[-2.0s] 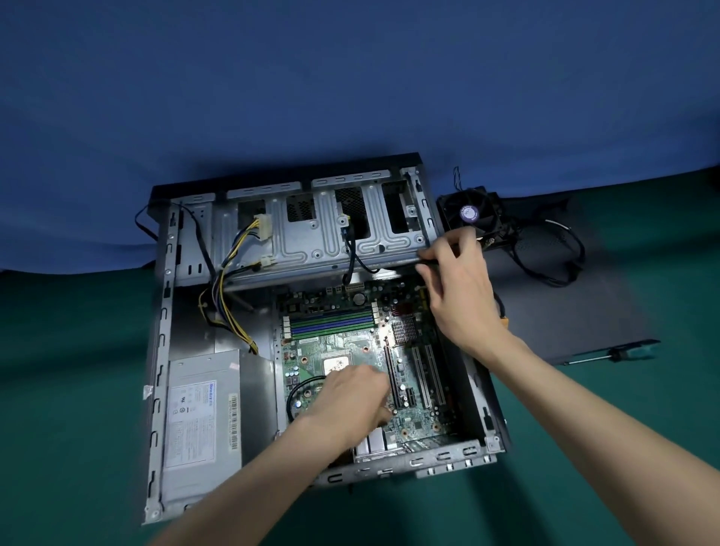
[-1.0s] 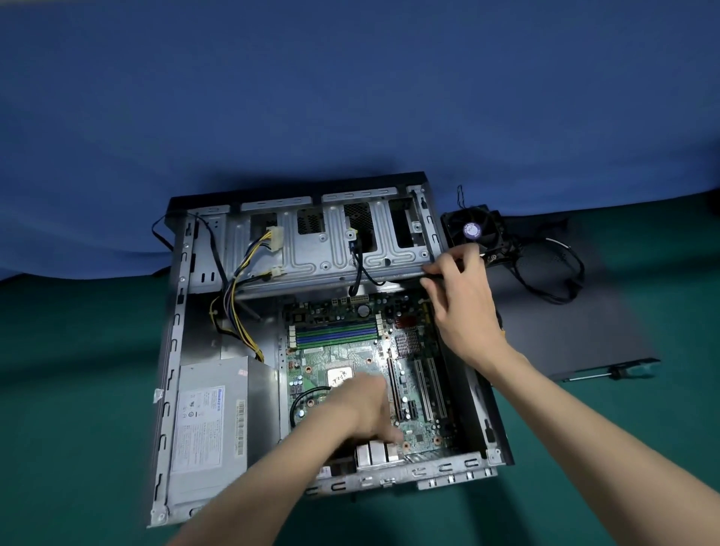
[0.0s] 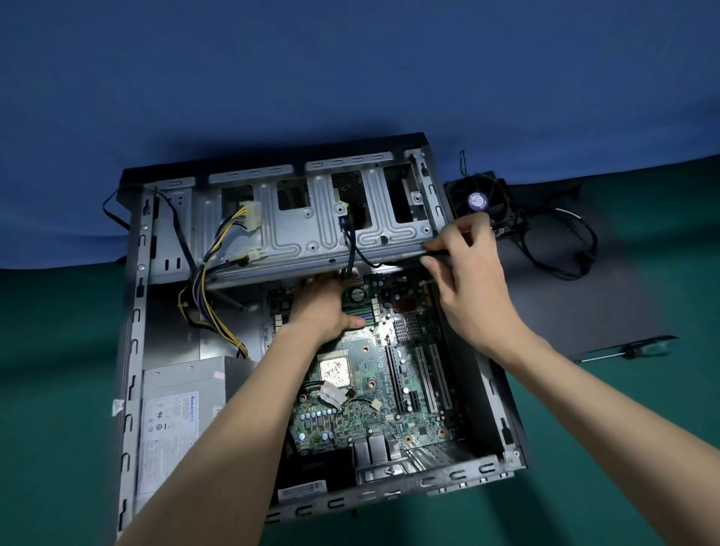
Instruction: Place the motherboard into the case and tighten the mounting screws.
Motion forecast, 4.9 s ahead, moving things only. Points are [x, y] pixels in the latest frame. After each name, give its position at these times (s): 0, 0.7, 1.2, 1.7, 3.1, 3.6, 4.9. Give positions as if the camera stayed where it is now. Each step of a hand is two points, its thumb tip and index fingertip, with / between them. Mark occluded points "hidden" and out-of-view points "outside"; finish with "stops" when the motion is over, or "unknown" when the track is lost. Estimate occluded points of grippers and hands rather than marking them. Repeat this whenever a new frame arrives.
green-handled screwdriver: [630, 352] [630, 352] [630, 352] [630, 352] [630, 352] [630, 352] [589, 334]
black cable with orange connector: [430, 253] [431, 254] [432, 251] [432, 254] [457, 264] stops
left hand: [366, 321]/[353, 275] [367, 319]/[343, 285] [342, 333]/[299, 275] [300, 355]/[274, 341] [522, 333]/[487, 326] [511, 334]/[478, 334] [520, 336]/[493, 340]
right hand: [429, 257]/[435, 253] [429, 255]/[435, 250] [427, 255]/[436, 249] [428, 257]/[437, 252] [530, 381]/[523, 379] [524, 386]/[510, 387] [517, 316]/[506, 304]

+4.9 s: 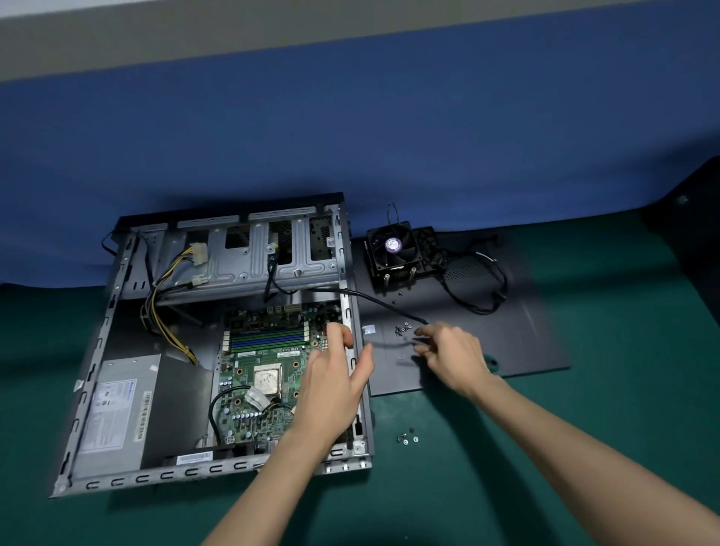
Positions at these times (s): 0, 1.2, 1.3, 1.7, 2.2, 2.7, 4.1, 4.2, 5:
green-handled screwdriver: [481, 360] [414, 368] [403, 370] [429, 366] [398, 333] [235, 379] [278, 405] [278, 404] [291, 376]
black cable with orange connector: [359, 294] [366, 315] [361, 316] [360, 289] [347, 291] stops
left hand: [372, 347]/[351, 350] [366, 329]/[367, 324] [356, 330]/[360, 324] [366, 308]/[365, 304] [295, 324]/[293, 323] [200, 353]/[199, 350] [242, 385]/[241, 377] [242, 382]/[240, 374] [239, 368]/[234, 369]
right hand: [420, 341]/[415, 331] [367, 328]/[370, 331] [358, 333]/[362, 338] [371, 326]/[374, 340] [353, 282]/[343, 315] [210, 408]/[223, 387] [242, 392]/[243, 392] [244, 390]/[244, 390] [298, 376]/[292, 352]

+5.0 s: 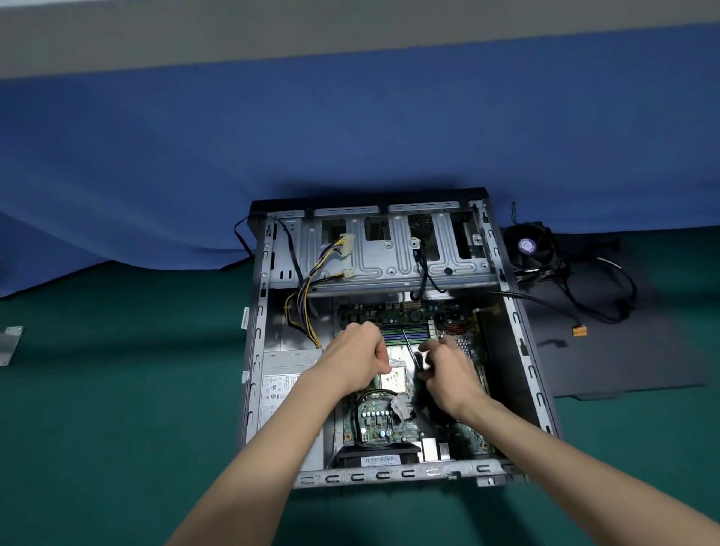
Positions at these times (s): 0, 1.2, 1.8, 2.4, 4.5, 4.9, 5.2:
black fan cable with white tag: [377, 391] [377, 391] [377, 391] [399, 407] [358, 438] stops
small silver screw: hidden [411, 347] [407, 351] [426, 349] hidden hidden hidden
left hand: [385, 366]/[381, 367] [412, 351]/[417, 348] [405, 360]/[408, 361] [410, 430]/[391, 401] [441, 469]/[443, 474] [439, 470]/[446, 478] [433, 465]/[444, 477]
right hand: [432, 376]/[422, 351] [408, 355]/[421, 350] [408, 349]/[407, 341] [425, 353]/[427, 350] [360, 417]/[356, 425] unknown

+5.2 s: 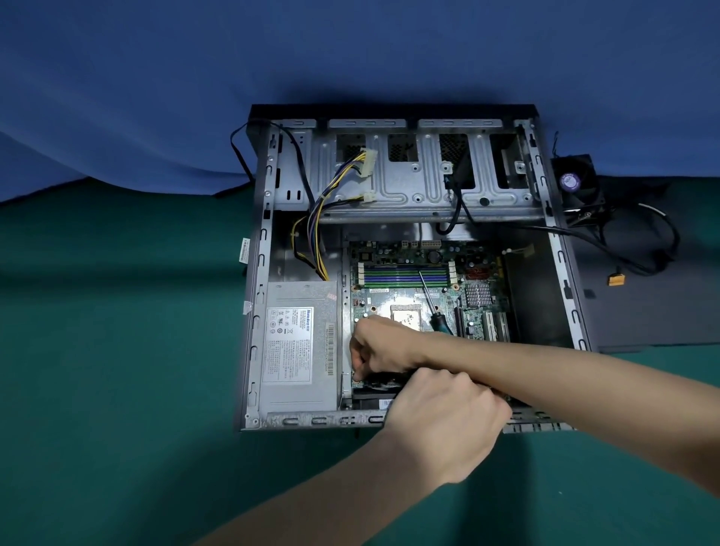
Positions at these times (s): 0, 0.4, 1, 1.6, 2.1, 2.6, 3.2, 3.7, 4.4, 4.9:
green-handled screwdriver: [435, 319] [435, 315] [443, 298] [402, 338] [399, 345] [397, 346] [373, 331] [367, 334] [372, 338] [369, 340]
left hand: [457, 410]/[471, 423] [456, 419]/[472, 408] [468, 411]/[474, 413] [466, 419]/[486, 404] [456, 429]/[470, 428] [457, 440]/[469, 435] [385, 367]/[351, 314] [388, 349]/[372, 284] [380, 364]/[357, 356] [375, 372]/[361, 352]

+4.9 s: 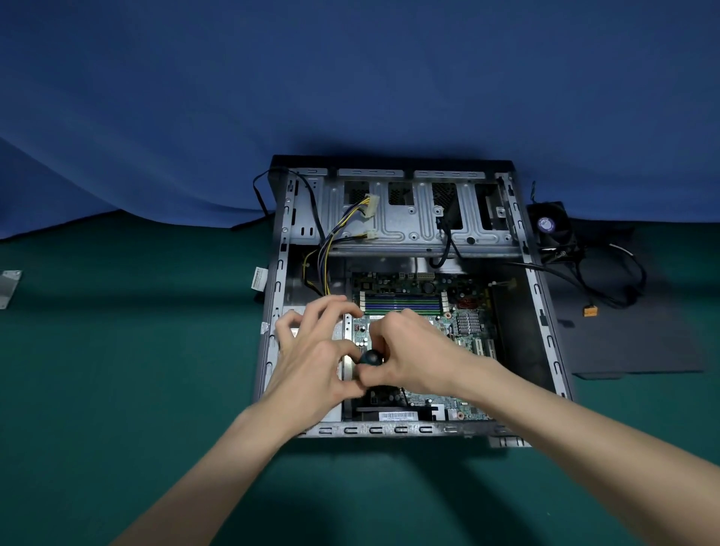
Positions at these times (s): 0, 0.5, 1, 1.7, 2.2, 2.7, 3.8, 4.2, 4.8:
left hand: [375, 389]/[363, 370] [381, 378]/[361, 363] [394, 387]/[362, 367] [380, 384]/[362, 365] [387, 386]/[362, 370] [394, 391]/[363, 374] [370, 383]/[357, 376] [389, 393]/[354, 380] [368, 380]/[342, 379]
right hand: [356, 368]/[388, 359] [350, 359]/[389, 353] [350, 361]/[391, 358] [342, 364]/[391, 361] [346, 362]/[392, 359] [351, 365]/[388, 366] [345, 371]/[393, 362] [352, 363]/[396, 367] [348, 368]/[368, 352]

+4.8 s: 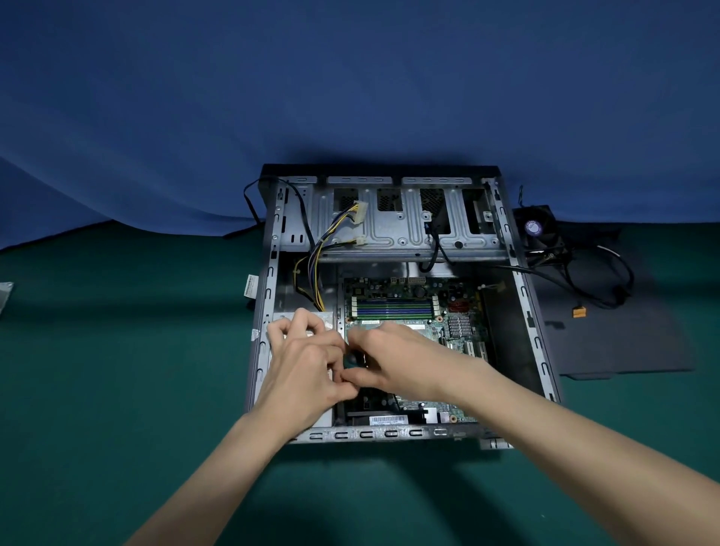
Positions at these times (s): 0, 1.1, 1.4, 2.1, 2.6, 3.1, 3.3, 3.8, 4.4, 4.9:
green-handled screwdriver: [352, 362] [352, 362] [354, 361] [363, 363] [458, 317] [478, 306] [431, 342] [407, 373] [413, 367] [411, 369]
left hand: [359, 385]/[333, 385] [373, 391]/[344, 379] [374, 388]/[359, 358] [376, 403]/[361, 360] [404, 362]/[405, 343] [411, 362]/[407, 357] [384, 362]/[383, 356] [364, 388]/[374, 390] [372, 388]/[374, 379] [382, 384]/[376, 396]
right hand: [339, 373]/[358, 357] [337, 367]/[372, 368] [336, 363]/[374, 367] [342, 357]/[375, 356] [474, 281]/[473, 299] [467, 278]/[476, 292] [411, 351]/[410, 351] [392, 388]/[403, 378] [405, 378]/[409, 371] [402, 380]/[407, 374]

